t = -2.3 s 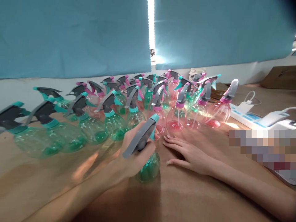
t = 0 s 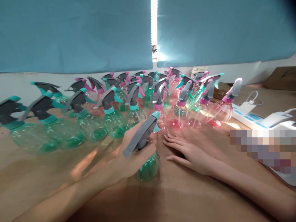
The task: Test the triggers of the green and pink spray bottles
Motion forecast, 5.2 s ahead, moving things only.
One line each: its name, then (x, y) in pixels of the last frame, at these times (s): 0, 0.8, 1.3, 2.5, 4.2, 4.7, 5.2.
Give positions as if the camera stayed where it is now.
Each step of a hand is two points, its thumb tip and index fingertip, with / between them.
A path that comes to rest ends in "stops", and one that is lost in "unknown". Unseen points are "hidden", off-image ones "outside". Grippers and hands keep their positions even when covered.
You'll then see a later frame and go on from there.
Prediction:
left hand: (154, 141)/(156, 137) (155, 139)/(158, 135) (153, 137)/(155, 138) (152, 135)/(154, 138) unknown

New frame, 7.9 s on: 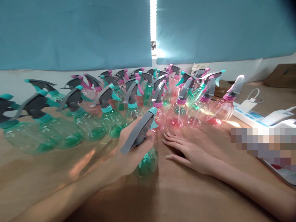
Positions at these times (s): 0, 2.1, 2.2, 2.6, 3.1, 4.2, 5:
green spray bottle with grey and teal trigger head: (145, 149) (145, 149) (145, 149) (144, 153) hidden outside outside
green spray bottle with grey and teal trigger head: (20, 130) (20, 130) (20, 130) (20, 130) (20, 130) (20, 130) (6, 156)
left hand: (150, 136)/(151, 138) (152, 133)/(152, 131) (154, 134)/(152, 130) (153, 153)/(147, 132) unknown
right hand: (169, 159)/(162, 141) (169, 159)/(162, 142) (169, 159)/(162, 142) (167, 159)/(162, 144) (103, 165)/(102, 160) (0, 154)/(29, 132) outside/(24, 142)

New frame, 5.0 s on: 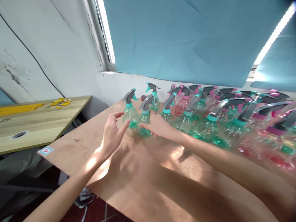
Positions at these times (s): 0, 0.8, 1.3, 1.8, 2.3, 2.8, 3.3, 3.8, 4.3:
green spray bottle with grey and teal trigger head: (145, 119) (253, 174) (278, 167) (282, 166) (280, 168) (275, 165) (273, 165) stops
left hand: (131, 120)/(125, 114) (271, 160)/(278, 149) (287, 155)/(292, 147) (285, 154)/(295, 150) (278, 154)/(284, 156) (280, 154)/(287, 148) (276, 151)/(286, 141) stops
right hand: (139, 125)/(148, 115) (236, 192)/(230, 161) (264, 198)/(241, 164) (263, 197)/(238, 164) (263, 197)/(239, 164) (262, 193)/(239, 164) (263, 192)/(240, 164) stops

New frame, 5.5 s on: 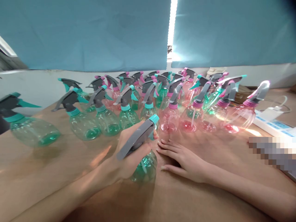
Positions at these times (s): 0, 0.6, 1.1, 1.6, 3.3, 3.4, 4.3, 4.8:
left hand: (147, 143)/(153, 142) (148, 138)/(158, 126) (149, 137)/(158, 129) (150, 138)/(158, 128) (148, 141)/(154, 143) (149, 142)/(154, 143) (155, 146)/(158, 136) (156, 151)/(160, 138)

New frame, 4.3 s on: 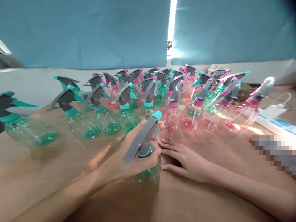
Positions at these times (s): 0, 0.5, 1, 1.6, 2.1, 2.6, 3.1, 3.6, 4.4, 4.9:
left hand: (155, 146)/(158, 136) (156, 151)/(160, 138) (155, 150)/(158, 140) (156, 153)/(160, 143) unknown

